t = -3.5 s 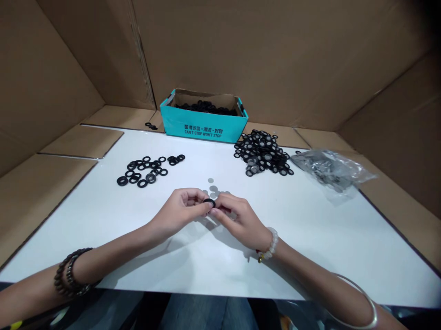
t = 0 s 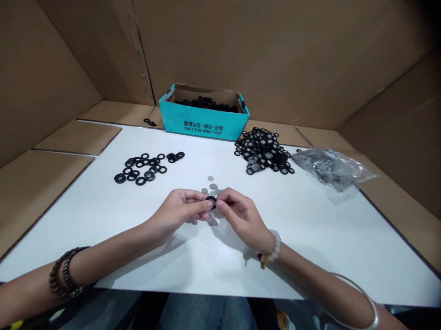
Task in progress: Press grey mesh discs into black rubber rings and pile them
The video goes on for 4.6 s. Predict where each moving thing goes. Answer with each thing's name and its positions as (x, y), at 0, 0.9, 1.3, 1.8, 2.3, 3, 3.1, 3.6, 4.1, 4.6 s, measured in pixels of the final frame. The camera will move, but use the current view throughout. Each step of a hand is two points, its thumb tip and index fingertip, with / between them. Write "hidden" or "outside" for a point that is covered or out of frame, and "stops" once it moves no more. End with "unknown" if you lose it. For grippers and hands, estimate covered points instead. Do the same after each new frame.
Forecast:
black rubber ring with mesh disc: (211, 202) (215, 197) (213, 205) (212, 202) (210, 203) (253, 167) (253, 168) stops
black rubber ring: hidden hidden hidden hidden hidden hidden hidden hidden (198, 174) (209, 192)
left hand: (217, 205)/(213, 207) (215, 202)/(216, 192) (218, 214)/(216, 200) (216, 209)/(217, 197) (215, 202)/(211, 188) (184, 166)/(180, 161) (172, 158)/(170, 155) (169, 155)/(168, 155) (200, 173)/(196, 174) (213, 189)/(211, 193)
right hand: (217, 199)/(219, 209) (219, 195)/(223, 206) (218, 196)/(221, 210) (218, 194)/(221, 210) (213, 210)/(209, 192) (250, 168)/(248, 163) (255, 168)/(252, 162) (219, 184)/(213, 181) (216, 186)/(215, 187) (209, 192)/(214, 186)

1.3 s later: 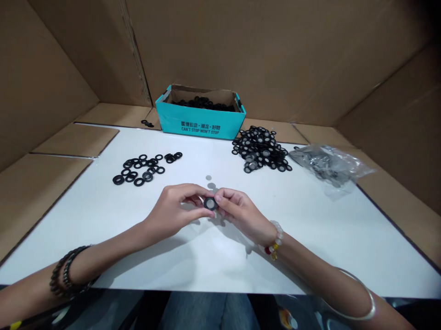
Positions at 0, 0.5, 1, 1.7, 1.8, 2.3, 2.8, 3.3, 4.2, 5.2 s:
black rubber ring with mesh disc: (210, 204) (210, 201) (207, 202) (251, 165) (251, 166) stops
black rubber ring: hidden hidden hidden hidden hidden hidden (196, 174) (207, 191) (211, 193) (213, 195)
grey mesh disc: hidden hidden hidden hidden hidden hidden (210, 182) (211, 185) (211, 194) (213, 194)
left hand: (215, 213)/(214, 199) (214, 208)/(215, 196) (213, 201)/(209, 188) (182, 166)/(178, 162) (170, 159)/(168, 156) (167, 156)/(166, 156) (198, 173)/(194, 174) (210, 188)/(208, 192) (214, 200)/(209, 200) (214, 200)/(209, 201)
right hand: (216, 195)/(219, 209) (215, 193)/(219, 209) (211, 209)/(207, 191) (248, 167)/(246, 162) (253, 167)/(250, 161) (217, 184)/(211, 181) (215, 185)/(213, 186) (207, 191)/(212, 185) (210, 196)/(214, 198) (211, 199)/(218, 204)

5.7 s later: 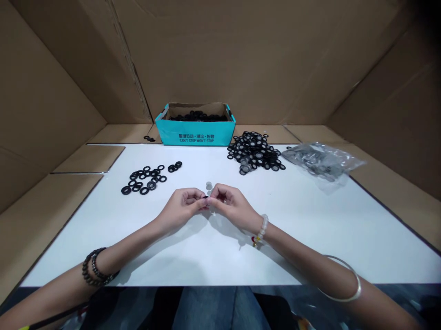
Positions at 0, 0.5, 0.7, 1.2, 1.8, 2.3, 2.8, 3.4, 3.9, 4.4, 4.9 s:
black rubber ring: (206, 197) (204, 194) (205, 197) (202, 195) (206, 194) (205, 199) (206, 199) (203, 199) (221, 175) (231, 173) (239, 172)
grey mesh disc: hidden hidden hidden hidden (206, 194) (205, 199) (206, 199) (204, 199) (222, 175) hidden hidden
left hand: (212, 201)/(207, 205) (205, 195)/(202, 197) (211, 198)/(204, 200) (208, 196)/(204, 198) (207, 196)/(206, 202) (204, 194)/(206, 199) (209, 203)/(209, 205) (207, 200)/(207, 203) (192, 182)/(190, 182) (153, 188)/(148, 184) (193, 185)/(184, 188)
right hand: (206, 198)/(213, 205) (207, 196)/(213, 205) (208, 194)/(213, 203) (206, 200)/(215, 210) (211, 192)/(212, 204) (207, 203)/(204, 192) (210, 202)/(202, 197) (209, 205)/(199, 192) (222, 180)/(223, 175) (226, 179)/(221, 176) (204, 194)/(199, 196)

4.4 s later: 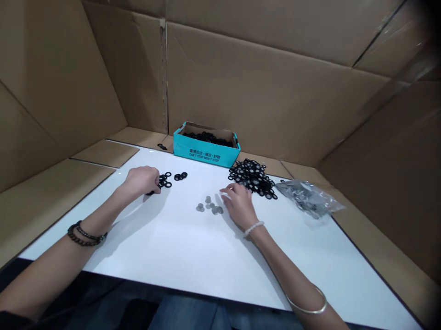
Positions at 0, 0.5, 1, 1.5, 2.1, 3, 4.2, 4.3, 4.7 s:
black rubber ring: hidden (192, 195) (199, 199) (202, 202) (207, 205) stops
left hand: (160, 190)/(156, 186) (198, 194)/(188, 196) (203, 200)/(196, 201) (207, 205)/(197, 205) (208, 207)/(204, 208) (208, 207)/(203, 208) (204, 211)/(206, 212) (206, 211)/(206, 211) (209, 207)/(206, 212)
right hand: (225, 196)/(222, 193) (203, 206)/(199, 206) (209, 197)/(207, 200) (206, 201)/(207, 206) (206, 208)/(209, 211) (207, 206)/(208, 209) (208, 214)/(209, 220) (207, 214)/(210, 220) (207, 210)/(211, 218)

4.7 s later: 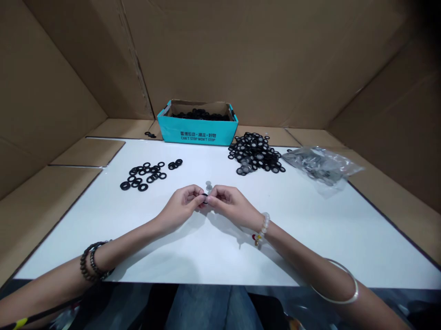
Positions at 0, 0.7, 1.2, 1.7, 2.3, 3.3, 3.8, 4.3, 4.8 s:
left hand: (208, 196)/(205, 200) (202, 196)/(203, 199) (206, 193)/(202, 195) (208, 198)/(204, 198) (201, 202)/(202, 208) (204, 199)/(202, 202) (210, 201)/(205, 203) (211, 203)/(206, 204) (207, 199)/(205, 202)
right hand: (206, 199)/(211, 206) (209, 198)/(211, 207) (207, 194)/(208, 195) (210, 198)/(209, 200) (206, 203)/(211, 210) (207, 198)/(210, 204) (206, 201)/(211, 209) (208, 203)/(217, 213) (209, 200)/(213, 211)

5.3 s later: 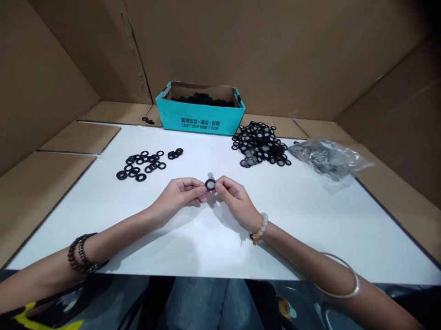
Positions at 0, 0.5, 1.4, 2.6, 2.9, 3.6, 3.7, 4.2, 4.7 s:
black rubber ring: (210, 184) (205, 191) (207, 191) (208, 194) (208, 195) (211, 197) (211, 197) (212, 204) (211, 206)
grey mesh disc: (210, 184) (205, 193) (207, 191) (208, 194) (208, 195) (211, 197) (211, 197) (212, 204) (211, 206)
left hand: (209, 188)/(206, 191) (211, 196)/(208, 197) (208, 190)/(206, 194) (210, 194)/(207, 198) (210, 195)/(208, 199) (210, 196)/(208, 203) (210, 196)/(207, 202) (212, 215)/(207, 205) (209, 214)/(207, 205)
right hand: (216, 182)/(214, 193) (210, 193)/(213, 202) (212, 188)/(212, 201) (208, 200)/(205, 189) (208, 201)/(205, 191) (208, 203)/(208, 195) (211, 202)/(211, 196) (214, 207)/(208, 199) (213, 208)/(210, 201)

